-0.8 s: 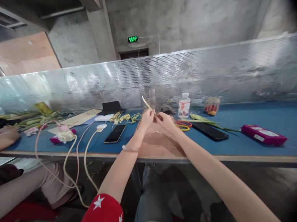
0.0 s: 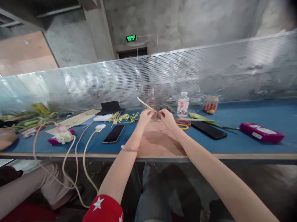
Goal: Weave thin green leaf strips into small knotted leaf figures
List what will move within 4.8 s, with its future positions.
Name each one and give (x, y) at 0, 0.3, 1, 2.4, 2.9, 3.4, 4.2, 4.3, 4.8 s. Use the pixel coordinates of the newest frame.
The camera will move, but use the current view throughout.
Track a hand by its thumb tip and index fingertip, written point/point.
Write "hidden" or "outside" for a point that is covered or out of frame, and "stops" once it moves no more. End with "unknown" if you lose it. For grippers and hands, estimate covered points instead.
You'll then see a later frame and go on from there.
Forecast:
left hand: (155, 111)/(156, 113) (159, 115)/(158, 113) (158, 114)/(158, 113) (157, 110)/(160, 107) (156, 110)/(159, 110) (154, 108)/(157, 111) stops

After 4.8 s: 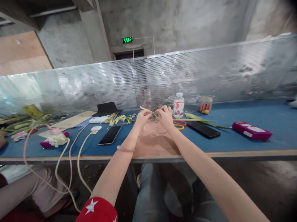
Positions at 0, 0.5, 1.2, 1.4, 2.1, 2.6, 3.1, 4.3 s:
right hand: (158, 112)/(156, 113) (156, 113)/(155, 112) (153, 116)/(152, 116) (153, 116)/(152, 116) (156, 110)/(153, 111) (156, 111)/(155, 113) (157, 110)/(155, 113) (154, 113)/(154, 117)

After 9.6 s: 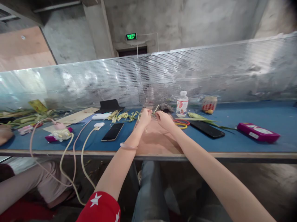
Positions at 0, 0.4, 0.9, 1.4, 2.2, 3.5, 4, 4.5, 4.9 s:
left hand: (150, 111)/(151, 111) (154, 111)/(154, 109) (156, 111)/(155, 114) (153, 109)/(153, 111) (154, 109)/(154, 111) (157, 113)/(156, 115) (155, 112)/(157, 111) (154, 113)/(156, 114) (155, 113)/(156, 114)
right hand: (157, 115)/(155, 116) (160, 114)/(156, 113) (160, 114)/(158, 116) (157, 116)/(155, 115) (159, 112)/(156, 111) (159, 111)/(161, 114) (158, 112)/(160, 115) (159, 115)/(157, 117) (159, 115)/(157, 116)

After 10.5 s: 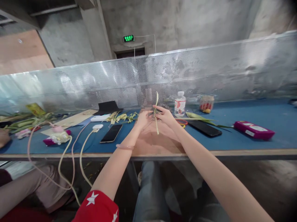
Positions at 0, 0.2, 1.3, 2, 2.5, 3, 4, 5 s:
right hand: (155, 116)/(153, 106) (156, 116)/(153, 106) (157, 115)/(157, 104) (155, 116)/(154, 106) (157, 116)/(152, 107) (153, 119)/(150, 108) (153, 115)/(153, 108) (151, 115)/(150, 116)

